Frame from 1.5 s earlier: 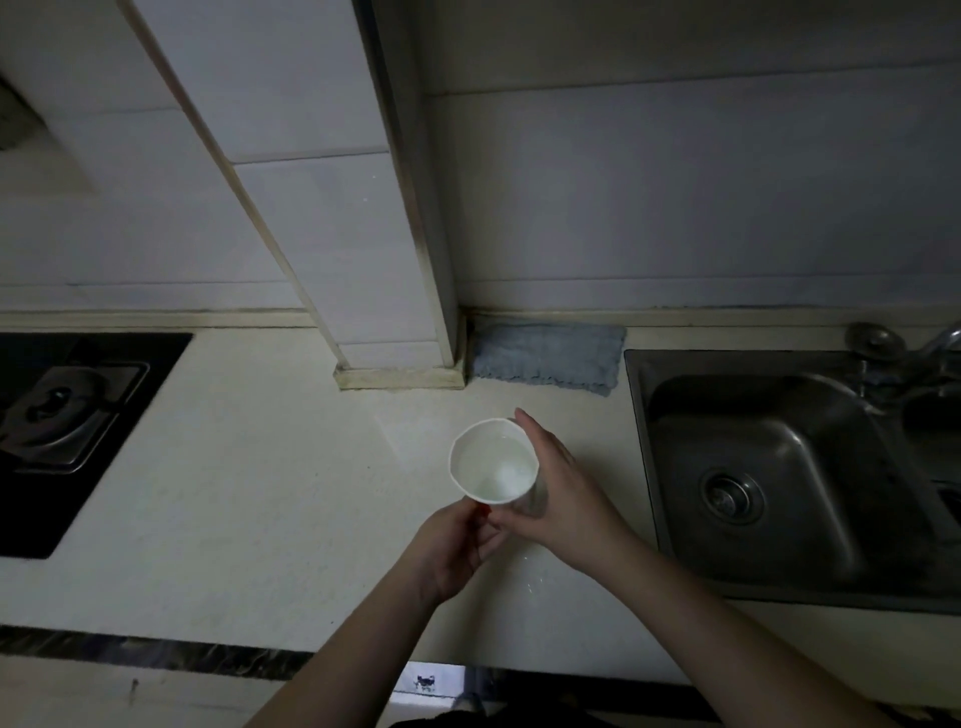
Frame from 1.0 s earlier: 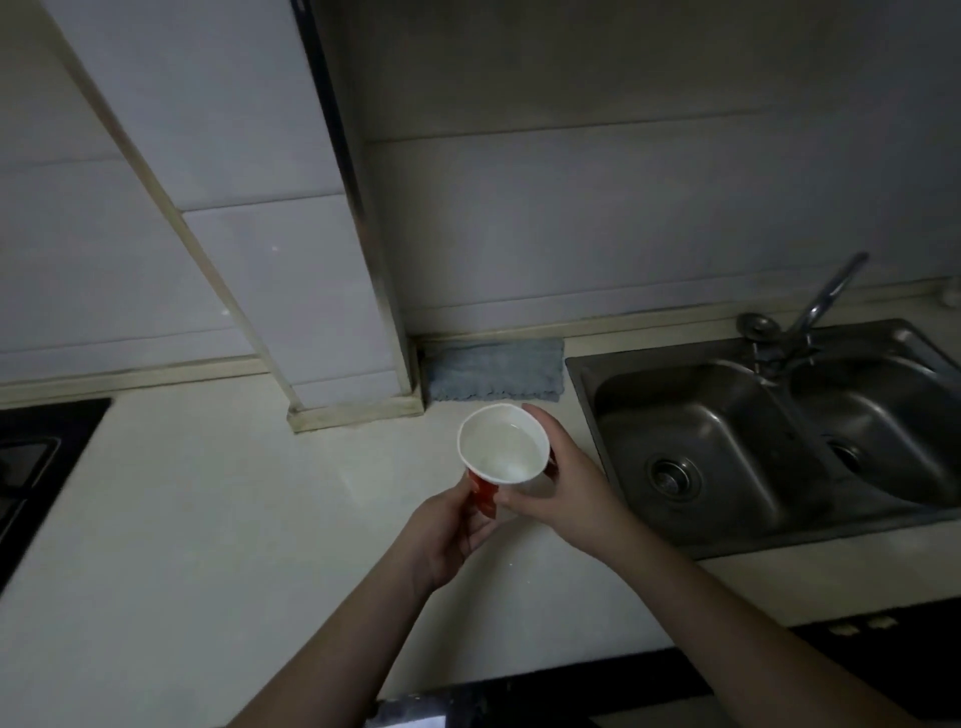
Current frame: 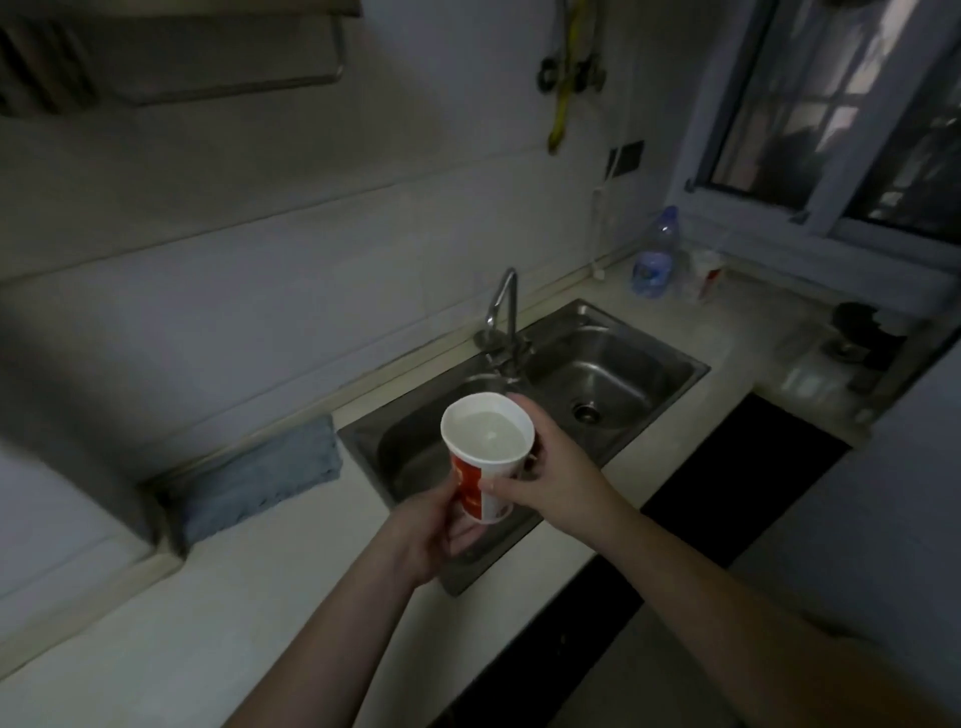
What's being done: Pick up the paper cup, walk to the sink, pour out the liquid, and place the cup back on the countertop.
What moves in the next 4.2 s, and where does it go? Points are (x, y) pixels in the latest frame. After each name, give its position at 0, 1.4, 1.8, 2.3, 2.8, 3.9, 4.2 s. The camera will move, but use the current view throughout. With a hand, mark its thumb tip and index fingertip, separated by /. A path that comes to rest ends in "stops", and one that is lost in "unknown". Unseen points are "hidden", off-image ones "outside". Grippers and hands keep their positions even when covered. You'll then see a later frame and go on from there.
red and white paper cup: (486, 453) (737, 323) (737, 304) (708, 294) (683, 301) (681, 311) (682, 312)
left hand: (465, 470)/(481, 490) (712, 331)/(725, 343) (710, 314)/(721, 326) (696, 303)/(706, 308) (679, 290)/(678, 306) (668, 312)/(672, 319) (657, 318)/(656, 325)
right hand: (479, 483)/(497, 395) (754, 324)/(764, 279) (754, 300)/(764, 259) (725, 290)/(725, 259) (697, 296)/(698, 270) (697, 307)/(697, 291) (709, 302)/(705, 293)

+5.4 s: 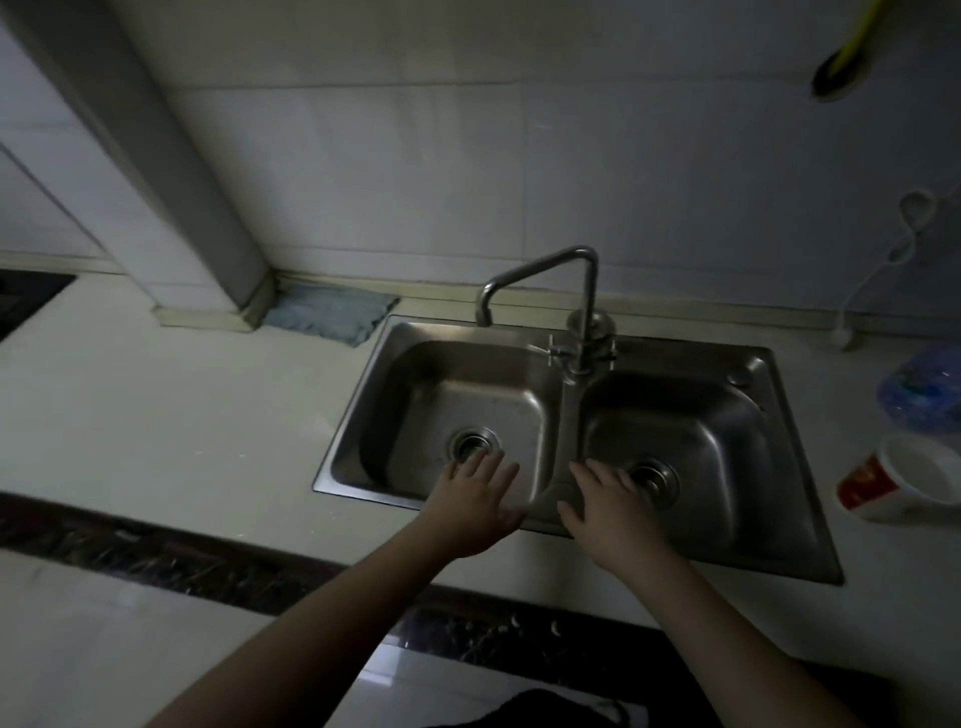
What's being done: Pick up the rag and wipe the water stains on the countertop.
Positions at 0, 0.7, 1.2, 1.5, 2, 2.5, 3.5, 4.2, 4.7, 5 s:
blue-gray rag: (329, 311) (329, 311) (329, 311) (329, 311) (329, 311) (329, 311) (329, 311) (332, 312) (325, 317) (309, 336)
left hand: (525, 506)/(513, 455) (337, 514)/(331, 465) (265, 500)/(256, 455) (230, 493)/(218, 453) (165, 485)/(156, 447) (126, 469)/(137, 429) (267, 350)/(279, 329) (318, 315)/(321, 295) (310, 326)/(315, 304) (294, 346)/(299, 323)
right hand: (559, 494)/(572, 452) (357, 497)/(373, 450) (287, 487)/(296, 445) (253, 475)/(258, 438) (183, 477)/(192, 440) (156, 453)/(185, 421) (294, 360)/(311, 339) (329, 319)/(347, 300) (321, 330)/(340, 309) (306, 349)/(322, 328)

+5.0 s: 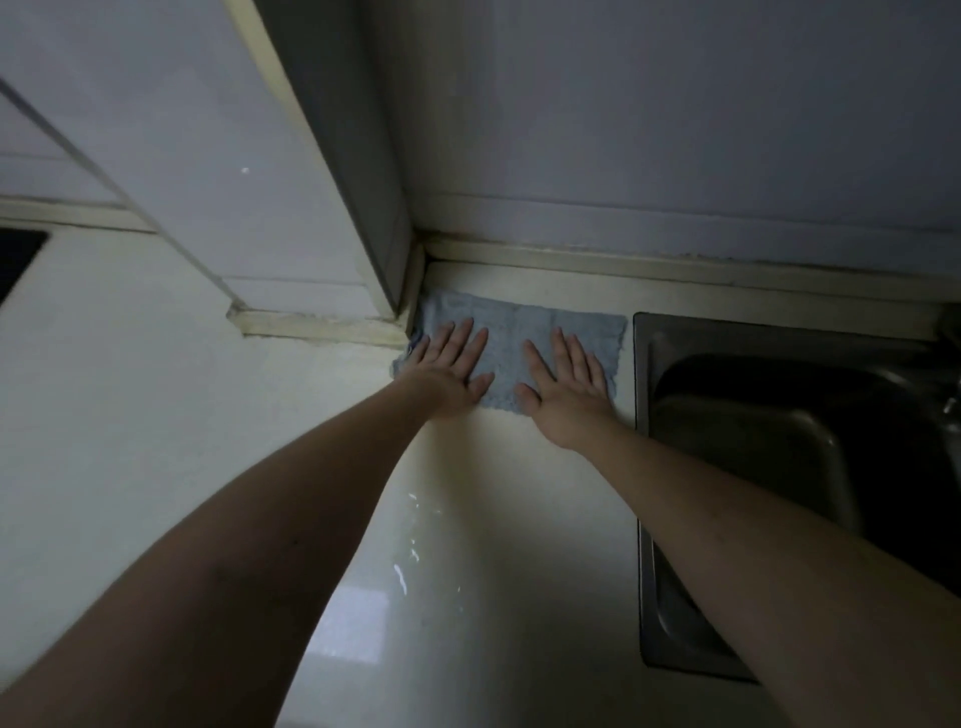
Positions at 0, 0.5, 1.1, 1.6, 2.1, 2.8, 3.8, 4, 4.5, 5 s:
blue-gray rag: (512, 353) (461, 410) (399, 455) (375, 481) (389, 481) (382, 531) (421, 550) (435, 544) (465, 534) (518, 517)
left hand: (491, 372)/(480, 326) (428, 428)/(426, 382) (357, 489)/(352, 441) (356, 553)/(347, 506) (354, 544)/(368, 491) (405, 616)/(409, 556) (502, 621)/(463, 556) (516, 603)/(476, 552) (538, 596)/(502, 543) (580, 599)/(556, 531)
right hand: (519, 380)/(530, 337) (478, 437)/(483, 390) (435, 459)/(438, 412) (407, 460)/(396, 423) (389, 472)/(432, 407) (378, 513)/(394, 433) (405, 506)/(383, 457) (413, 506)/(385, 462) (451, 493)/(420, 449) (508, 480)/(487, 428)

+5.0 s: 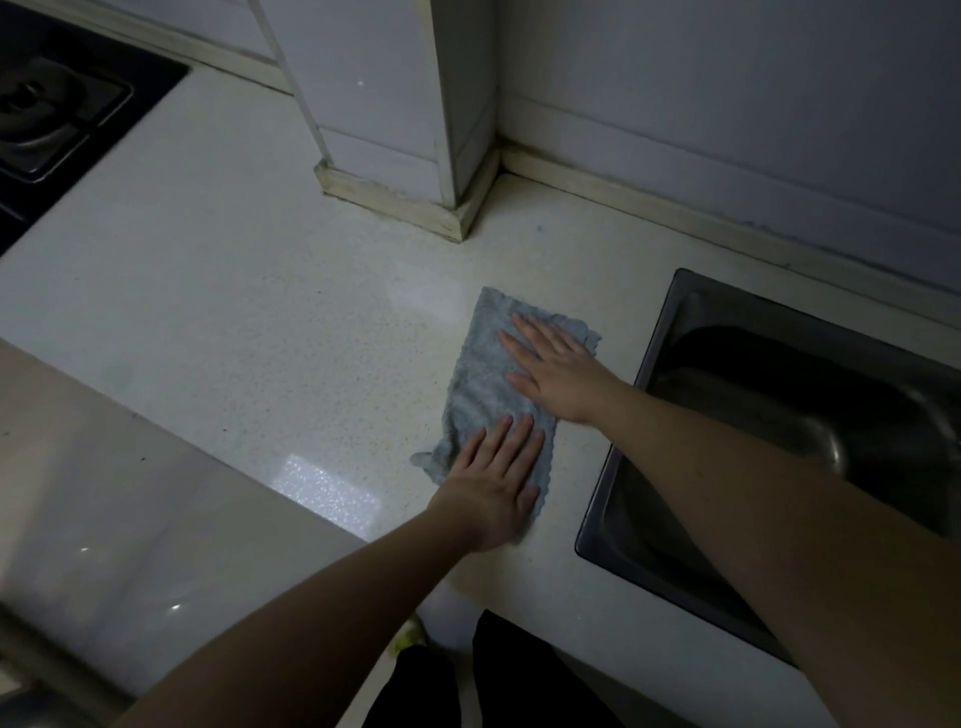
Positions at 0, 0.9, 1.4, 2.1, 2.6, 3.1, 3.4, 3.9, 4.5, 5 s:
blue-gray rag: (508, 405) (465, 449) (409, 469) (406, 453) (411, 347) (416, 300) (415, 319) (397, 418) (412, 465) (446, 404)
left hand: (537, 482)/(536, 428) (435, 517)/(462, 466) (376, 472)/(389, 458) (375, 462)/(387, 428) (396, 344)/(404, 306) (402, 303)/(406, 266) (397, 323)/(401, 284) (371, 437)/(377, 382) (378, 487)/(382, 447) (426, 427)/(422, 376)
right hand: (509, 373)/(504, 326) (489, 431)/(520, 386) (430, 467)/(475, 428) (403, 444)/(437, 401) (407, 336)/(432, 298) (407, 294)/(428, 259) (409, 320)/(430, 281) (395, 410)/(419, 361) (407, 466)/(453, 405) (444, 400)/(483, 339)

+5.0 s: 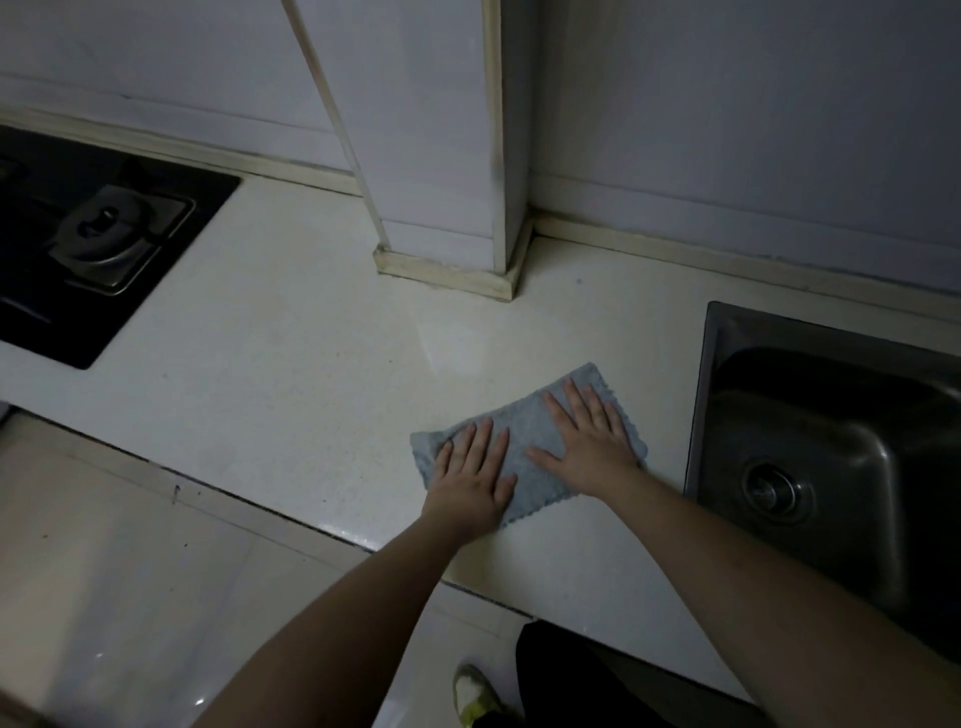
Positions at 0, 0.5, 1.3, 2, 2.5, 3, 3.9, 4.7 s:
blue-gray rag: (527, 450) (524, 447) (527, 438) (490, 454) (482, 460) (478, 471) (511, 459) (569, 304)
left hand: (511, 475)/(499, 427) (472, 486)/(444, 435) (489, 491)/(445, 433) (421, 438)/(423, 440) (431, 443)/(427, 399) (445, 488)/(461, 451) (470, 481)/(477, 459) (550, 325)/(550, 285)
right hand: (527, 447)/(551, 387) (553, 418)/(554, 377) (609, 401)/(620, 398) (459, 520)/(442, 501) (498, 487)/(510, 459) (454, 545)/(478, 492) (492, 509)/(519, 506) (557, 335)/(572, 306)

